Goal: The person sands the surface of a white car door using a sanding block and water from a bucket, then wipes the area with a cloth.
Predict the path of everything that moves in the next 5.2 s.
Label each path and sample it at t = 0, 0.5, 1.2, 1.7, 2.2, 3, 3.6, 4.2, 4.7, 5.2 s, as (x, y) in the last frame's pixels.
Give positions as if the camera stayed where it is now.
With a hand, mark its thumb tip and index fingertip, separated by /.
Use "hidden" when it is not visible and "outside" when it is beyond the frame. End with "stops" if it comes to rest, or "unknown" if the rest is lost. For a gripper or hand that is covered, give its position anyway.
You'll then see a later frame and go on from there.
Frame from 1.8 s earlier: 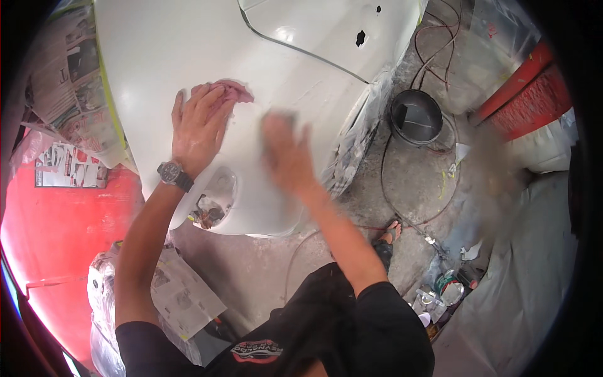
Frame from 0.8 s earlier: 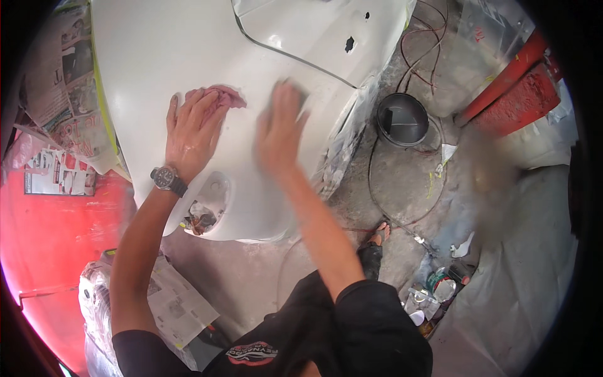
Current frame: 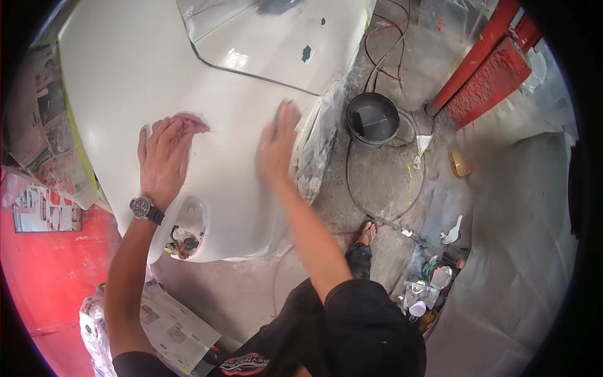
dark sanding block: (285, 119) (276, 157) (298, 106) (293, 127) (268, 175) (289, 141) (304, 104) (305, 103) (283, 117) (272, 179)
pink cloth: (187, 126) (183, 129) (185, 124) (183, 128) (180, 130) (173, 132) (175, 129) (176, 127) (177, 129) (180, 139)
left hand: (178, 152)/(187, 132) (177, 150)/(185, 133) (176, 148)/(184, 131) (176, 149)/(183, 132) (172, 151)/(181, 131) (168, 153)/(174, 137) (169, 152)/(176, 135) (169, 150)/(177, 133) (169, 153)/(179, 133) (179, 162)/(183, 150)
right hand: (263, 135)/(281, 113) (262, 163)/(278, 142) (281, 121)/(294, 103) (281, 138)/(291, 120) (253, 180)/(276, 158) (285, 142)/(294, 124) (292, 111)/(306, 96) (289, 114)/(305, 98) (261, 137)/(285, 116) (257, 193)/(277, 170)

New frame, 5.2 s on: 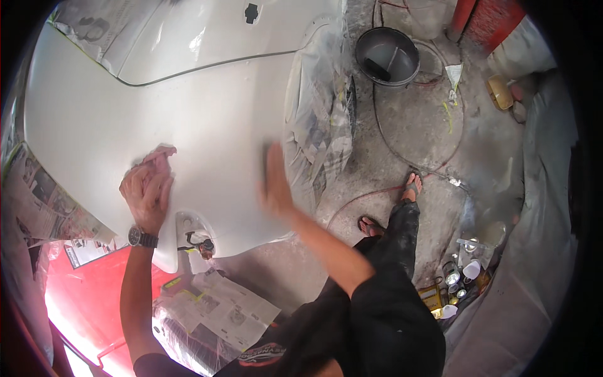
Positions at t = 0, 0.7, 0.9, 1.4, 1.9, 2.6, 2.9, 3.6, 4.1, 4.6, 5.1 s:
dark sanding block: (270, 163) (278, 98) (270, 143) (286, 70) (270, 88) (270, 158) (269, 204) (272, 136) (270, 213) (256, 216) (267, 207)
pink cloth: (157, 160) (157, 159) (157, 164) (155, 163) (157, 164) (164, 159) (169, 155) (163, 154) stops
left hand: (165, 180)/(162, 170) (163, 179)/(160, 172) (162, 182)/(160, 176) (162, 181)/(160, 174) (164, 181)/(162, 173) (167, 180)/(166, 164) (171, 183)/(167, 166) (171, 172)/(166, 157) (163, 169)/(162, 156) stops
right hand: (257, 183)/(273, 152) (267, 133)/(279, 101) (266, 150)/(275, 120) (280, 83)/(287, 68) (256, 107)/(277, 80) (260, 167)/(277, 137) (259, 210)/(275, 178) (266, 149)/(283, 121) (260, 226)/(271, 201) (245, 219)/(259, 194) (257, 212)/(269, 186)

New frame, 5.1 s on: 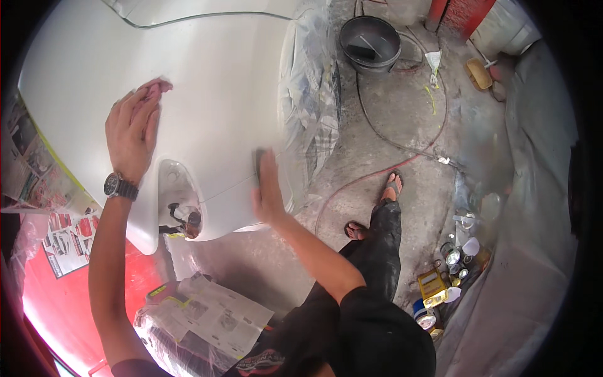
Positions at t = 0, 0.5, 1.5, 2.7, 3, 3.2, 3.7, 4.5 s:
dark sanding block: (262, 168) (265, 125) (279, 38) (272, 83) (277, 119) (294, 20) (281, 35) (257, 81)
pink cloth: (154, 92) (153, 90) (153, 89) (157, 97) (175, 74) (175, 63) (176, 64) (152, 89)
left hand: (150, 110)/(155, 94) (149, 110)/(153, 92) (150, 111)/(154, 92) (166, 106)/(170, 92) (182, 93)/(179, 92) (182, 85)/(179, 85) (183, 69)/(181, 67) (152, 110)/(152, 93)
right hand: (251, 173)/(265, 144) (259, 150)/(273, 119) (272, 51)/(281, 38) (270, 98)/(280, 76) (271, 111)/(283, 87) (282, 35)/(298, 34) (272, 46)/(288, 47) (250, 91)/(265, 65)

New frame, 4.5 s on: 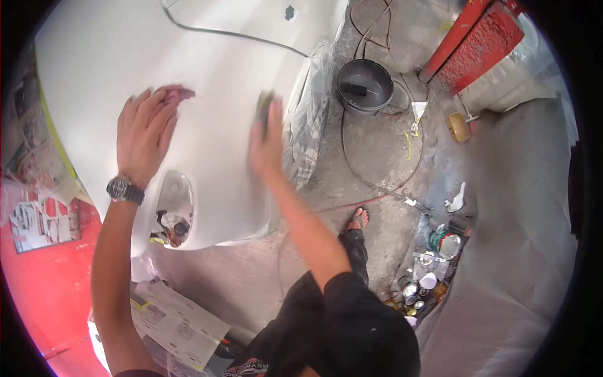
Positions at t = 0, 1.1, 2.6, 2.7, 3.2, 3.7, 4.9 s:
dark sanding block: (265, 111) (275, 66) (283, 67) (280, 78) (276, 110) (424, 216) hidden
pink cloth: (172, 96) (169, 99) (171, 100) (172, 101) (173, 101) (188, 24) outside
left hand: (167, 117)/(172, 100) (163, 121)/(168, 103) (166, 127)/(169, 109) (172, 125)/(173, 107) (175, 124)/(177, 105) (198, 45)/(193, 18) outside
right hand: (256, 120)/(274, 97) (279, 77)/(286, 58) (271, 85)/(283, 67) (270, 90)/(284, 72) (271, 121)/(281, 103) (413, 221)/(412, 221) (414, 192)/(412, 200)

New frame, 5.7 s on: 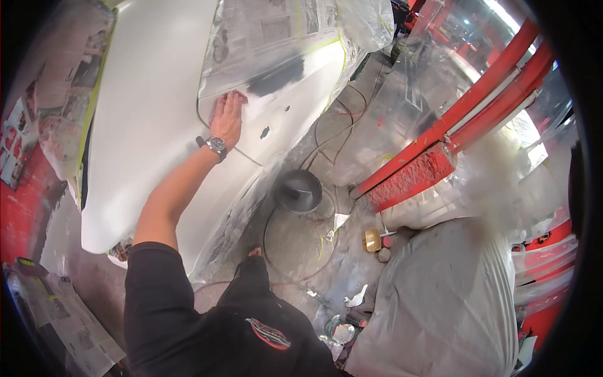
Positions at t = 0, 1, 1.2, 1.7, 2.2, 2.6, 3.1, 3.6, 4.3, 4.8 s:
dark sanding block: hidden (275, 357) (285, 368) (287, 373) (280, 357) (327, 332) (363, 237) (372, 167) (355, 105) (383, 107)
pink cloth: (236, 100) (138, 177) (140, 178) (140, 178) (194, 131) (216, 96) (257, 87) (293, 65) (312, 57) (235, 117)
left hand: (231, 118)/(233, 97) (131, 184)/(138, 174) (134, 185)/(141, 179) (134, 184)/(143, 179) (190, 145)/(197, 132) (229, 117)/(225, 96) (264, 108)/(260, 89) (298, 81)/(295, 66) (315, 70)/(313, 58) (233, 112)/(214, 114)
right hand: (315, 340)/(313, 343) (270, 357)/(276, 363) (279, 366)/(285, 369) (281, 373)/outside (281, 361)/(284, 360) (325, 328)/(324, 331) (362, 238)/(362, 242) (371, 165)/(369, 170) (357, 104)/(357, 110) (381, 103)/(383, 110)

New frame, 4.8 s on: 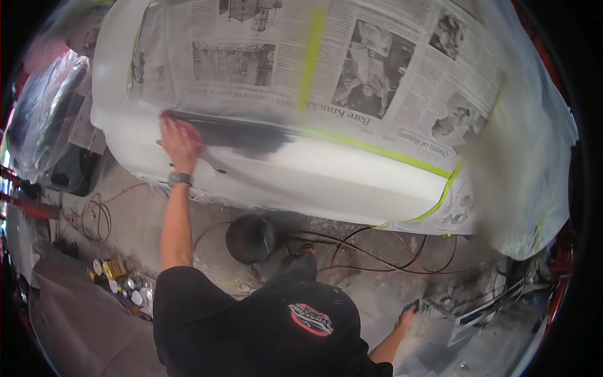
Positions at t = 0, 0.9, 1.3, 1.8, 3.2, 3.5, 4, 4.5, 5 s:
dark sanding block: (411, 309) hidden hidden (457, 236) (504, 171) (506, 169) (508, 172) (506, 178) (501, 194)
pink cloth: (187, 133) (256, 135) (378, 178) (344, 314) (390, 314) (379, 313) (371, 310) (379, 307) (350, 303)
left hand: (182, 127)/(168, 116) (280, 150)/(262, 135) (381, 192)/(381, 174) (345, 309)/(344, 314) (385, 305)/(377, 304) (378, 308)/(369, 307) (370, 306)/(361, 303) (377, 299)/(368, 300) (339, 307)/(346, 300)
right hand: (413, 304)/(409, 310) (412, 282)/(412, 282) (426, 258)/(426, 257) (461, 240)/(452, 232) (512, 178)/(500, 176) (511, 179)/(500, 176) (512, 179)/(501, 173) (513, 184)/(502, 178) (508, 196)/(495, 192)

